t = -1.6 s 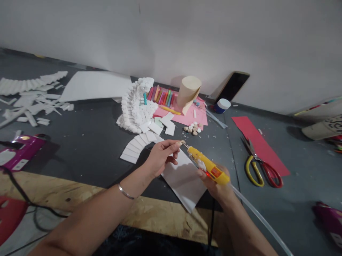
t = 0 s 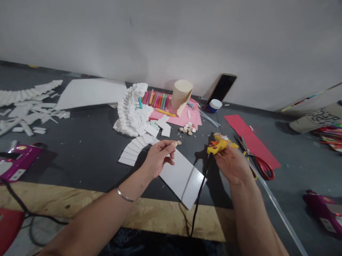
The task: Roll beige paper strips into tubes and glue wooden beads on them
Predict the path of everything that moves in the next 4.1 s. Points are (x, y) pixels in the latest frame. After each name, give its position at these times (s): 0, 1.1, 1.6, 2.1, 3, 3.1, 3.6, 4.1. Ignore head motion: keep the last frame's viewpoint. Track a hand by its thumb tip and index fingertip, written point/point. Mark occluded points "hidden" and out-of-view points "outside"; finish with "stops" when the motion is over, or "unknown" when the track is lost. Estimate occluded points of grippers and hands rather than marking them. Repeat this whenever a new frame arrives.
yellow hot glue gun: hidden (208, 141) (211, 140) (217, 142) (221, 144) stops
small wooden bead: (175, 144) (179, 146) (179, 148) (183, 151) (187, 154) stops
left hand: (177, 145)/(177, 145) (180, 147)/(179, 148) (181, 150)/(181, 147) (184, 152)/(185, 150) (188, 154)/(189, 153) stops

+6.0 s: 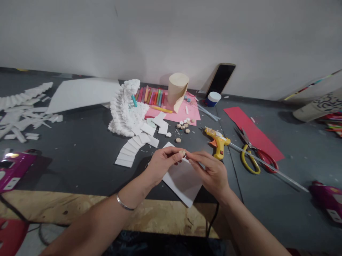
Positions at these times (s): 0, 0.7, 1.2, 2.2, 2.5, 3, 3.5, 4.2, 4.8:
small wooden bead: (183, 153) (184, 152) (184, 152) (190, 149) (190, 144) hidden hidden (191, 142) (191, 142)
left hand: (184, 153)/(187, 153) (184, 152)/(187, 153) (186, 153)/(188, 154) (190, 151)/(189, 148) (191, 144)/(191, 145) (192, 143)/(190, 146) unknown
right hand: (192, 159)/(184, 156) (192, 158)/(186, 153) (191, 160)/(184, 154) (200, 152)/(193, 151) (194, 169)/(187, 169) (194, 169)/(189, 169) stops

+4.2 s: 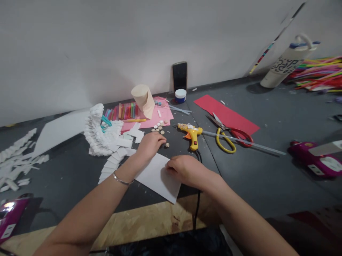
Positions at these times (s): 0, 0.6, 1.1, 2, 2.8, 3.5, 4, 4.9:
small wooden bead: (167, 145) (168, 144) (167, 145) (167, 147) (159, 142) (155, 161) (161, 130) (161, 126)
left hand: (166, 141)/(168, 143) (168, 144)/(168, 146) (166, 145)/(168, 145) (167, 147)/(168, 149) (161, 144)/(163, 139) (157, 162)/(156, 160) (142, 153)/(143, 147) (144, 153)/(148, 152)
right hand: (170, 170)/(171, 172) (170, 170)/(171, 172) (171, 170)/(172, 173) (171, 170)/(172, 172) (168, 150)/(163, 133) (153, 164)/(152, 156) (167, 134)/(164, 132) (164, 126)/(164, 126)

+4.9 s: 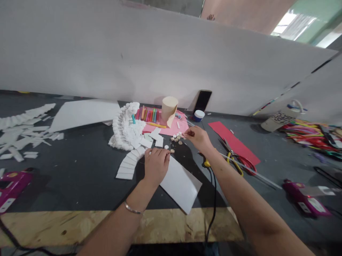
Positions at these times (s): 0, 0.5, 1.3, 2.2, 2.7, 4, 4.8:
beige paper roll: (169, 110) (169, 110) (169, 110) (170, 108) (168, 109) (157, 141) (160, 115)
beige paper sheet: hidden hidden hidden hidden hidden (200, 143) (230, 145)
small wooden bead: (183, 134) (186, 138) (190, 145) stops
left hand: (169, 154)/(170, 154) (169, 154)/(169, 149) (174, 134)/(172, 136) (170, 108)/(172, 104) (171, 109)/(170, 94) (161, 131)/(162, 125) (169, 107)/(152, 96)
right hand: (186, 136)/(185, 135) (189, 132)/(184, 128) (199, 143)/(194, 141) (190, 146)/(187, 146) (191, 146)/(187, 147) (217, 137)/(208, 144) (237, 143)/(229, 136)

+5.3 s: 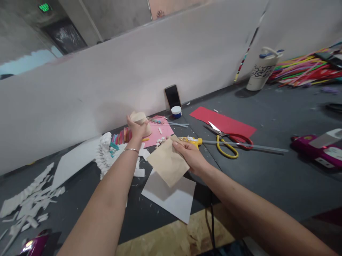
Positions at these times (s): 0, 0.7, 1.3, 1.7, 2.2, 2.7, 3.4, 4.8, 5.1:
beige paper sheet: (168, 162) (163, 167) (164, 177) (163, 177) (163, 176) (165, 184) (162, 177) (162, 175) (164, 178)
right hand: (172, 142)/(173, 150) (168, 156)/(172, 163) (174, 164)/(171, 165) (179, 166)/(175, 170) (179, 168)/(175, 173) (166, 180)/(172, 180) (162, 167)/(168, 172) (164, 165)/(165, 166) (163, 162)/(168, 167)

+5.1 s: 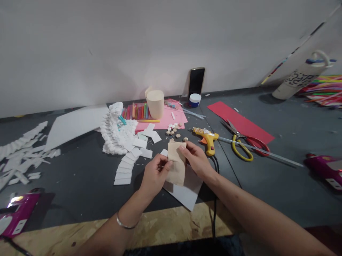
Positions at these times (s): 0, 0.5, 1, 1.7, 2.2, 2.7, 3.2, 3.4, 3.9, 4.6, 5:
beige paper sheet: (176, 162) (172, 161) (172, 162) (173, 167) (171, 164) (172, 162) (175, 169) (175, 170) (176, 168) (171, 160) (169, 160)
left hand: (172, 162)/(168, 166) (167, 160)/(167, 161) (167, 161)/(165, 163) (173, 159)/(169, 159) (169, 157)/(166, 159) (163, 155)/(166, 163) (172, 159)/(170, 166) (173, 161)/(172, 166) (171, 159)/(172, 167) (166, 157)/(164, 161) (168, 157)/(167, 154)
right hand: (179, 146)/(181, 152) (180, 147)/(178, 140) (179, 146)/(183, 149) (176, 151)/(180, 146) (172, 154)/(174, 156) (174, 152)/(175, 154) (177, 153)/(179, 152) (176, 151)/(181, 154) (176, 151)/(183, 152) (172, 160)/(173, 160) (172, 158)/(177, 160)

